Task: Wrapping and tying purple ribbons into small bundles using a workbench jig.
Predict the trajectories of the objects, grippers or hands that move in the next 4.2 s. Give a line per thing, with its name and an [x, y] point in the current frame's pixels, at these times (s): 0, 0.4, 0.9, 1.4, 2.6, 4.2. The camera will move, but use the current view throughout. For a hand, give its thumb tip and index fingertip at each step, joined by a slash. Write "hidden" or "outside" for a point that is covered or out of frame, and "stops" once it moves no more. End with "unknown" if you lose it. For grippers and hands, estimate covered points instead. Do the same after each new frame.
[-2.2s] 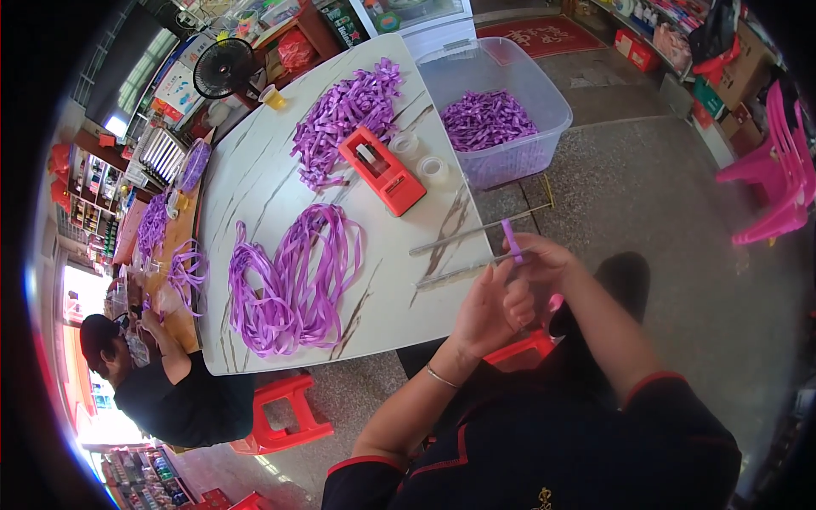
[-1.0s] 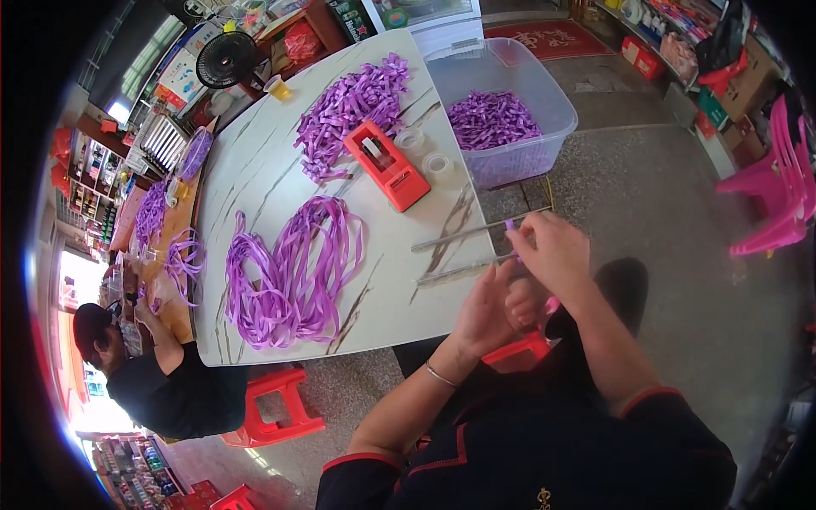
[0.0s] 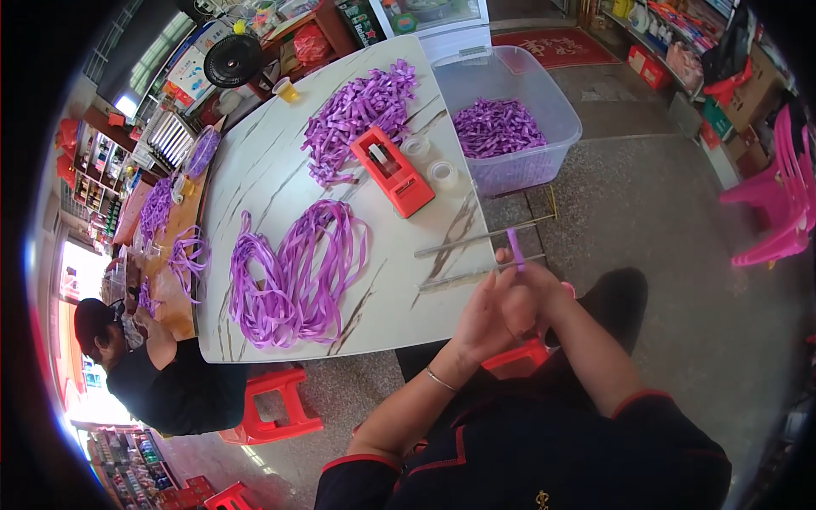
purple ribbon: [515, 249] [517, 250] [519, 253] [562, 226] hidden hidden
left hand: [494, 271]/[519, 279] [495, 271]/[520, 273] [503, 279]/[527, 269] [500, 369]/[512, 349] [329, 193]/[325, 194] [485, 238]/[492, 221]
right hand: [515, 256]/[504, 260] [521, 235]/[503, 243] [517, 232]/[504, 240] [563, 224]/[554, 232] [461, 311]/[447, 298] [535, 251]/[527, 222]

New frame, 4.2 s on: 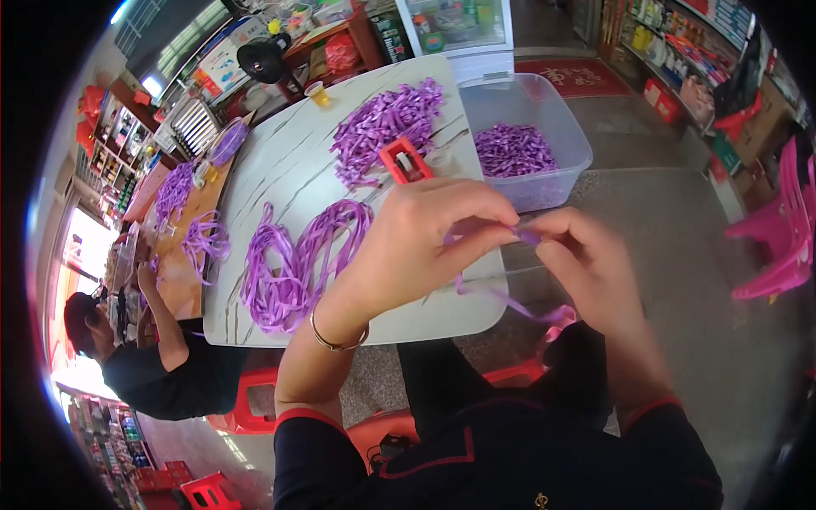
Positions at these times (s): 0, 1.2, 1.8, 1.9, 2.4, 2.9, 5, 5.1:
purple ribbon: [520, 240] [586, 250] [589, 255] [586, 254] [562, 266] [533, 291] [518, 249] [518, 249]
left hand: [495, 233]/[503, 217] [586, 258]/[588, 267] [601, 225]/[605, 236] [596, 214]/[604, 228] [515, 235]/[513, 261] [523, 284]/[515, 305] [507, 233]/[505, 230] [508, 234]/[505, 231]
right hand: [536, 247]/[531, 223] [599, 249]/[593, 232] [572, 303]/[558, 298] [564, 322]/[554, 317] [605, 310]/[604, 299] [551, 313]/[568, 264] [524, 262]/[515, 265] [524, 262]/[515, 265]

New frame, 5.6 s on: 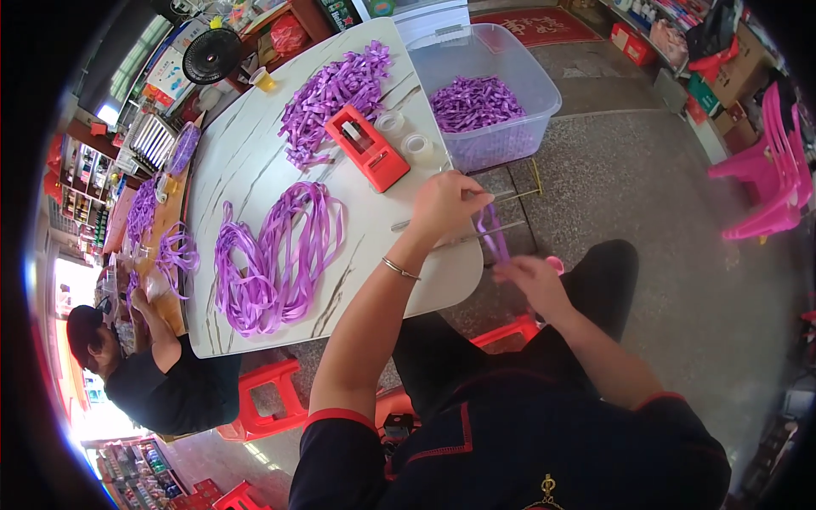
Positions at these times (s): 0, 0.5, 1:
purple ribbon: [492, 233] [513, 288] [518, 292]
right hand: [505, 268]/[498, 269] [537, 384]/[535, 379] [544, 394]/[542, 386]

